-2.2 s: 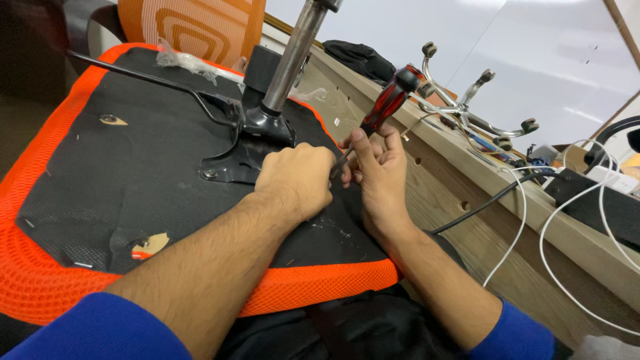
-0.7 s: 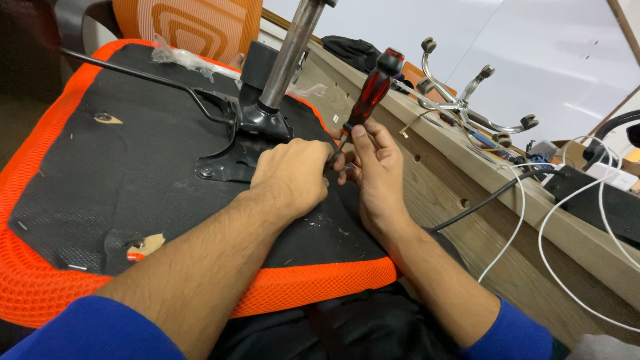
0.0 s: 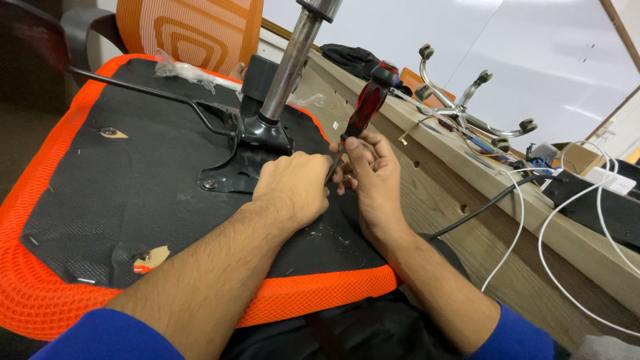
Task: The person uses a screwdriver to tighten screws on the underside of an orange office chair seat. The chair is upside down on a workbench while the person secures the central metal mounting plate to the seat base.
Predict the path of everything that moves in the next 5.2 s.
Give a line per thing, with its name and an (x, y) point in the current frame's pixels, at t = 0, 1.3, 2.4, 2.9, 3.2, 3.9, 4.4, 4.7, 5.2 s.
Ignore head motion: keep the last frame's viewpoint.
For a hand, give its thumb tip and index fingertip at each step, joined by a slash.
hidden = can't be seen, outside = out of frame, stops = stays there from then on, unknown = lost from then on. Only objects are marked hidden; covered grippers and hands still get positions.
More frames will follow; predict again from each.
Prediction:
red and black screwdriver: (359, 121) (361, 123) (365, 124) (374, 129) (367, 131) (365, 129) (372, 132) (369, 131) (367, 129)
right hand: (353, 140)/(350, 138) (354, 141)/(349, 138) (363, 141)/(352, 139) (359, 140)/(361, 134) (359, 140)/(356, 138) (357, 141)/(357, 142) (357, 142)/(366, 137) (355, 144)/(356, 141) (360, 142)/(362, 139)

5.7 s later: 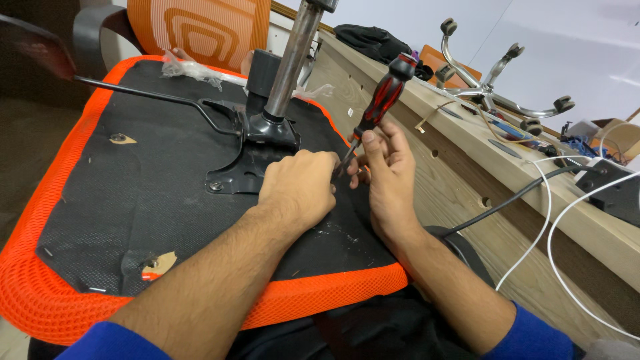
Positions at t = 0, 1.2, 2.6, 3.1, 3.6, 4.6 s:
right hand: (368, 135)/(366, 122) (362, 136)/(364, 134) (365, 135)/(361, 134) (359, 139)/(364, 130) (361, 139)/(366, 130) (366, 133)/(361, 128)

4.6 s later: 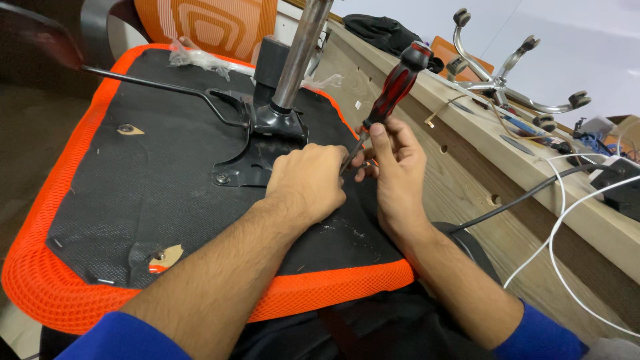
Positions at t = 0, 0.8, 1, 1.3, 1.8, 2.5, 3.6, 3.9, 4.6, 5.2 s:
red and black screwdriver: (381, 110) (383, 111) (372, 109) (382, 108) (389, 110) (383, 105) (395, 112) (390, 106) (389, 105) (383, 101)
right hand: (375, 125)/(370, 120) (373, 130)/(379, 122) (368, 133)/(380, 127) (377, 128)/(385, 121) (373, 128)/(386, 120) (373, 127)/(374, 120) (378, 126)/(389, 116) (375, 125)/(371, 126) (373, 125)/(381, 123) (379, 122)/(377, 113)

